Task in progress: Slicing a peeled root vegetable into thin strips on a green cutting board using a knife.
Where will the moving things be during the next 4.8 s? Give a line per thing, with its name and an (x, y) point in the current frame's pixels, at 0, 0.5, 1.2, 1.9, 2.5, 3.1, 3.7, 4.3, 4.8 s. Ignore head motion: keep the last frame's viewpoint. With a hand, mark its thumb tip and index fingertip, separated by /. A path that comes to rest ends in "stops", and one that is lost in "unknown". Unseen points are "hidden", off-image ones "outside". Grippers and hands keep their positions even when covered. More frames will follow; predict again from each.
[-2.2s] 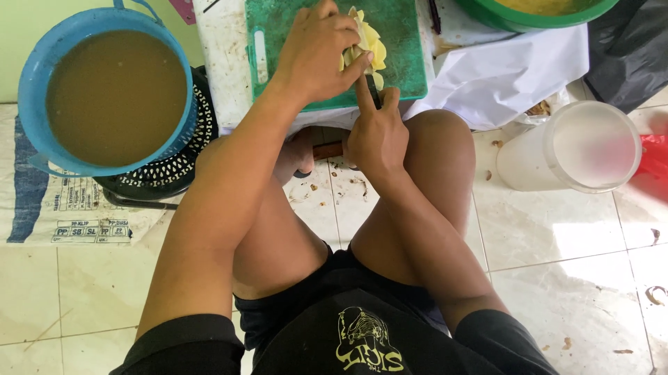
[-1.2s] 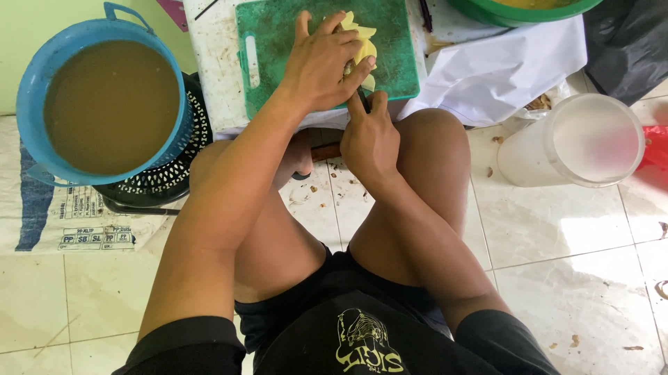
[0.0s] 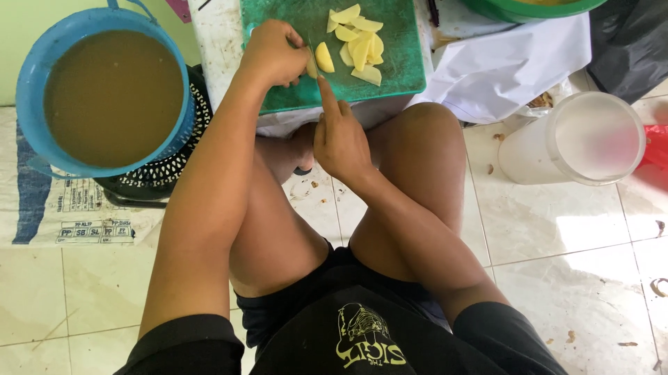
black-handled kitchen knife: (318, 73) (319, 70) (320, 71) (319, 68) (337, 70) (362, 64) (361, 70) (344, 65) (318, 71)
left hand: (299, 56)/(300, 55) (299, 54)/(300, 54) (300, 52)/(300, 53) (302, 48)/(300, 52) (295, 51)/(298, 53) (347, 48)/(347, 25) (349, 46)/(353, 38) (298, 22)/(292, 28) (300, 49)/(296, 47)
right hand: (326, 123)/(325, 79) (326, 124)/(325, 77) (328, 126)/(326, 78) (326, 117)/(324, 71) (346, 120)/(342, 77) (368, 110)/(363, 66) (362, 113)/(360, 71) (352, 111)/(353, 68) (329, 124)/(327, 79)

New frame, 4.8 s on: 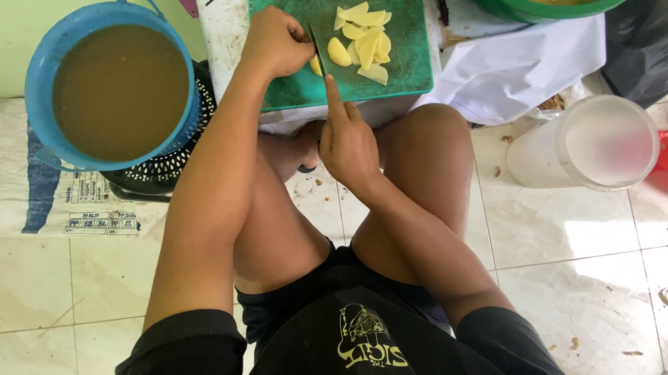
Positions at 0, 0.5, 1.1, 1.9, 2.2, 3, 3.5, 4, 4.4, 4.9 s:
black-handled kitchen knife: (323, 71) (322, 73) (322, 70) (353, 63) (362, 61) (339, 63) (319, 69) (317, 71) (316, 68) (338, 72)
left hand: (305, 48)/(301, 46) (304, 48)/(302, 47) (304, 48)/(302, 50) (333, 45)/(336, 37) (352, 55)/(349, 41) (299, 17)/(301, 19) (302, 51)/(303, 49) (300, 52)/(301, 52) (298, 52)/(300, 53) (304, 44)/(306, 49)
right hand: (333, 124)/(332, 79) (331, 126)/(329, 81) (329, 121)/(327, 76) (359, 109)/(350, 68) (365, 106)/(359, 64) (345, 111)/(348, 69) (328, 123)/(326, 77) (325, 123)/(323, 75) (324, 121)/(321, 72) (352, 120)/(343, 79)

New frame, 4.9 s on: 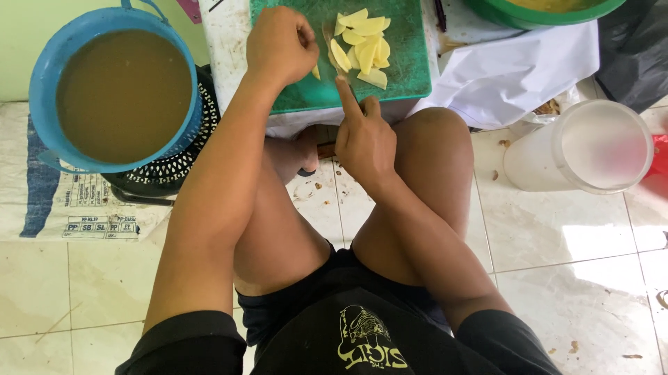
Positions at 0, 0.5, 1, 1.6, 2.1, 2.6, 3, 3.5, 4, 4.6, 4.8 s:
black-handled kitchen knife: (339, 72) (360, 76) (355, 74) (334, 66) (323, 77) (325, 79) (325, 74) (333, 90) (360, 70) (362, 86) (358, 68)
left hand: (305, 45)/(307, 50) (347, 56)/(346, 50) (337, 23)/outside (312, 50)/(308, 49) (307, 56)/(307, 55) (309, 57)/(307, 58) (310, 56)/(308, 58) (307, 55)/(307, 58) (341, 54)/(345, 40) (359, 59)/(364, 42) (342, 25)/(337, 11)
right hand: (353, 120)/(344, 80) (362, 112)/(354, 71) (363, 117)/(371, 73) (337, 100)/(344, 58) (330, 131)/(329, 88) (330, 130)/(331, 87) (331, 123)/(332, 78) (342, 134)/(342, 97) (364, 118)/(359, 78) (362, 120)/(356, 83) (358, 113)/(363, 74)

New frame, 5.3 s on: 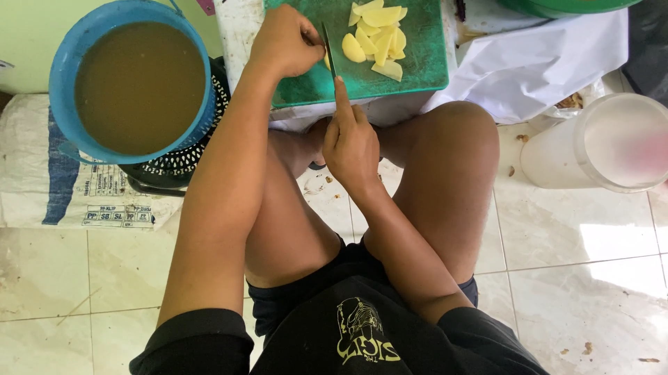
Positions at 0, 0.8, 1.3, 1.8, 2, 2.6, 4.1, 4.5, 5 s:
black-handled kitchen knife: (332, 69) (332, 67) (353, 87) (369, 71) (375, 72) (443, 61) (335, 85) (354, 72) (325, 86)
thick peeled potato wedge: (353, 48) (353, 48) (353, 48) (353, 48) (353, 48) (353, 48) (289, 27) (308, 55) (314, 58)
left hand: (316, 51)/(319, 48) (313, 50)/(318, 51) (305, 53)/(314, 57) (348, 34)/(352, 27) (364, 34)/(359, 33) (356, 38)/(363, 16) (280, 33)/(289, 24) (286, 59)/(313, 52) (303, 49)/(307, 48)
right hand: (339, 122)/(341, 80) (338, 116)/(339, 73) (363, 132)/(360, 93) (376, 118)/(367, 81) (381, 119)/(371, 81) (440, 106)/(456, 62) (351, 121)/(345, 87) (365, 111)/(365, 75) (334, 128)/(331, 92)

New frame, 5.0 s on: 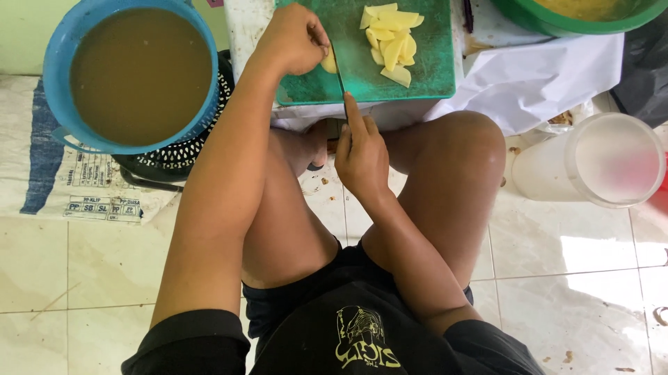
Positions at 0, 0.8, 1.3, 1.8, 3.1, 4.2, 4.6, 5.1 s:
black-handled kitchen knife: (342, 90) (343, 81) (339, 71) (364, 84) (337, 72) (336, 78) (334, 74) (359, 66)
right hand: (348, 132)/(349, 97) (347, 130)/(349, 89) (343, 115)/(345, 77) (366, 129)/(370, 91) (340, 117)/(344, 78) (338, 129)/(342, 85) (335, 120)/(340, 77) (357, 109)/(367, 73)

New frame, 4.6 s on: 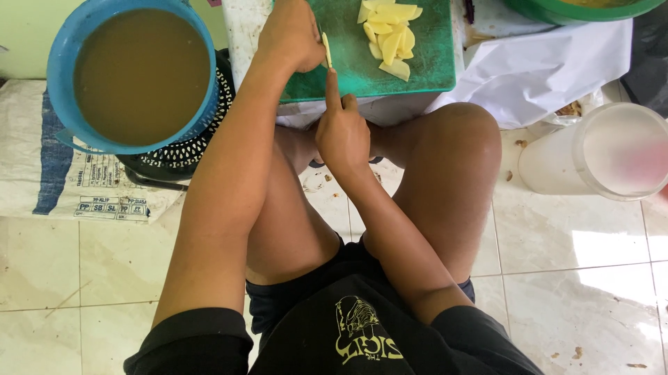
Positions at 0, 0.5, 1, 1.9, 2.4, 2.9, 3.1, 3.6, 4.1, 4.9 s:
black-handled kitchen knife: (330, 68) (354, 59) (376, 49) (365, 72) (376, 93) (365, 99) (381, 87) (356, 108) (386, 81) (332, 66)
thin potato slice: hidden (342, 77) (342, 77) (342, 77) (342, 77) (342, 77) (342, 77) (345, 76) (376, 58) (375, 55)
left hand: (305, 49)/(308, 49) (307, 50)/(311, 50) (353, 33)/(346, 36) unknown
right hand: (333, 115)/(336, 71) (354, 104)/(363, 66) (379, 98)/(375, 57) (368, 112)/(378, 75) (375, 132)/(383, 96) (370, 141)/(377, 105) (386, 131)/(392, 96) (376, 152)/(373, 117) (394, 130)/(398, 93) (337, 113)/(338, 73)

